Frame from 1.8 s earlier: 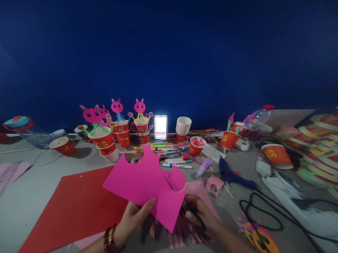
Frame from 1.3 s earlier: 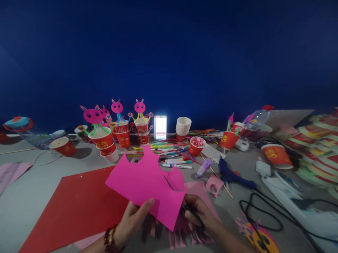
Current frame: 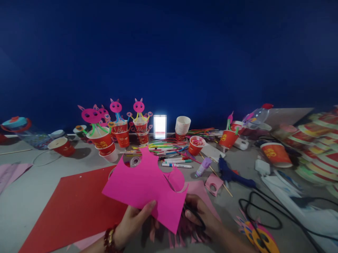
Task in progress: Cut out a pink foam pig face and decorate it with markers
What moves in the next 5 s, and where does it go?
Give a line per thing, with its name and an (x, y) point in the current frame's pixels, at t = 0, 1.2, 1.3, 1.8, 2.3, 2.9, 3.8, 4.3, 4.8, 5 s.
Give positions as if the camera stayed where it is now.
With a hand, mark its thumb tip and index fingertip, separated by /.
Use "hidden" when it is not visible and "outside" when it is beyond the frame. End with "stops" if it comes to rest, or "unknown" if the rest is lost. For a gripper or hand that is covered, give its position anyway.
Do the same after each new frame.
magenta foam sheet: (145, 187) (146, 188) (146, 188) (146, 191) (147, 190) (146, 189) (147, 190) (120, 171) (102, 219) (90, 224)
black-handled scissors: hidden (189, 209) (189, 209) (189, 209) (189, 208) (188, 206) (188, 205) (194, 188) (192, 193) (183, 198)
round magenta foam cutout: (177, 179) (177, 178) (177, 178) (176, 177) (174, 176) (172, 176) (169, 187) (168, 194) stops
left hand: (156, 200)/(157, 225) (157, 201)/(160, 227) (158, 201)/(160, 228) (161, 202)/(165, 231) (163, 202)/(165, 228) (162, 201)/(167, 228) (162, 200)/(166, 227) (138, 180)/(135, 199) (114, 230)/outside (93, 245)/outside

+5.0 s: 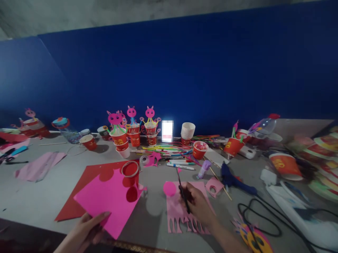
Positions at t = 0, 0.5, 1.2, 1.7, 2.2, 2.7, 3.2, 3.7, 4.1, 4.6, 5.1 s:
magenta foam sheet: (108, 200) (115, 186) stops
black-handled scissors: (182, 190) (184, 189) (185, 180) (183, 177) (184, 176) (174, 174) (166, 170) stops
round magenta foam cutout: (170, 188) (170, 188) (170, 188) (167, 190) (170, 195) (168, 190) (170, 191) (169, 192) (170, 191) (171, 192) (169, 189)
left hand: (111, 213)/(102, 226) (100, 186)/(97, 178) (167, 191)/(175, 180) (162, 192)/(166, 195) (168, 203)/(172, 204) (163, 203)/(168, 194) (162, 202)/(170, 197) (163, 204)/(171, 199) (163, 206)/(171, 200) (160, 211)/(169, 199) (154, 172)/(158, 179)
right hand: (178, 198)/(183, 197) (181, 191)/(183, 191) (181, 185)/(185, 189) (183, 177)/(180, 184) (180, 179)/(187, 184) (178, 181)/(180, 176) (171, 174)/(171, 173) (175, 196)/(170, 194) (172, 202)/(168, 190) (177, 209)/(173, 192) (177, 210)/(174, 193)

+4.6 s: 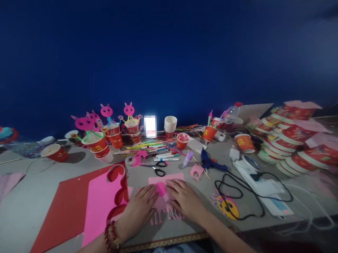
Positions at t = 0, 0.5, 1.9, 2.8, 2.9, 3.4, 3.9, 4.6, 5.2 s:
white marker with green ends: (167, 156) (167, 156) (169, 156) (167, 199) (175, 196) (177, 194) (178, 198) (179, 201) (181, 205)
left hand: (153, 207)/(160, 193) (142, 176)/(146, 182) (168, 158)/(167, 152) (168, 211)/(166, 197) (164, 203)/(165, 188) (161, 201)/(161, 209) (160, 202)/(159, 201) (167, 209)/(167, 216) (164, 210)/(159, 230)
right hand: (168, 201)/(163, 187) (168, 201)/(163, 187) (173, 193)/(168, 184) (166, 195)/(161, 190) (167, 194)/(163, 193) (165, 194)/(166, 202) (163, 193)/(167, 203) (161, 197)/(167, 206) (164, 199)/(166, 212)

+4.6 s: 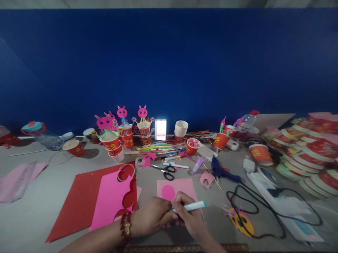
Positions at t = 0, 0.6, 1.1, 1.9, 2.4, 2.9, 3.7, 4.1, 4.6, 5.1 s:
white marker with green ends: (190, 207) (193, 211) (188, 201) (187, 202) (184, 200) (166, 166) (171, 159) stops
white marker with blue tip: (176, 165) (176, 165) (176, 165) (176, 165) (176, 165) (176, 165) (176, 165) (180, 164) (193, 199) (195, 199)
left hand: (178, 213)/(176, 220) (176, 212)/(170, 233) (173, 211)/(175, 209) (179, 213)/(178, 218) (173, 211)/(170, 213) (158, 169)/(157, 170) (169, 167)/(169, 165) (170, 165)/(169, 164) (172, 198)/(170, 199) (152, 184)/(148, 197)
right hand: (173, 200)/(177, 211) (176, 202)/(177, 216) (173, 196)/(179, 206) (176, 194)/(179, 205) (176, 191)/(178, 203) (179, 190)/(179, 195) (178, 191)/(180, 198) (179, 190)/(180, 197) (180, 190)/(180, 201) unknown

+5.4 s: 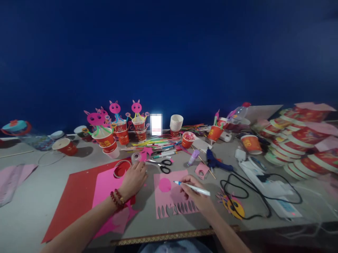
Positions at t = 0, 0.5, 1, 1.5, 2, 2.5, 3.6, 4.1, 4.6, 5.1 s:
white marker with blue tip: (192, 188) (189, 185) (186, 185) (180, 180) (171, 175) (171, 175) (172, 174) (173, 174) (175, 178) (169, 186)
small white marker cap: hidden (144, 170) (144, 170) (144, 170) (144, 170) (144, 170) (144, 170) (144, 170) (149, 177) (154, 185)
left hand: (148, 174)/(150, 171) (160, 199)/(163, 193) (161, 203)/(165, 191) (160, 198)/(165, 190) (158, 197)/(164, 190) (159, 198)/(164, 190) (159, 199)/(164, 190) (157, 199)/(164, 188) (146, 176)/(149, 174) (153, 186)/(157, 185)
right hand: (182, 182)/(181, 184) (180, 180)/(180, 181) (180, 179)/(179, 181) (174, 177)/(174, 180) (170, 179)/(170, 181) (169, 180)/(169, 180) (169, 179)/(171, 182) (169, 177)/(170, 180) (168, 179)/(168, 180) (166, 189)/(161, 187)

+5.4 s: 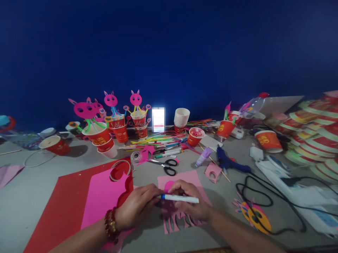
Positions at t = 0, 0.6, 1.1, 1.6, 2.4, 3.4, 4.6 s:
white marker with green ends: (170, 152) (170, 152) (170, 152) (170, 152) (161, 155) (175, 197) (174, 157)
white marker with blue tip: (180, 198) (169, 208) (167, 207) (164, 217) (151, 178) (143, 178) (143, 178)
left hand: (157, 198)/(165, 195) (150, 200)/(157, 195) (149, 192)/(155, 188) (147, 197)/(153, 207) (143, 174)/(147, 171) (160, 204)/(156, 201) (142, 174)/(145, 173)
right hand: (174, 200)/(171, 195) (170, 202)/(180, 214) (169, 206)/(173, 214) (168, 213)/(174, 218) (166, 154)/(165, 154) (150, 199)/(158, 200) (181, 163)/(179, 154)

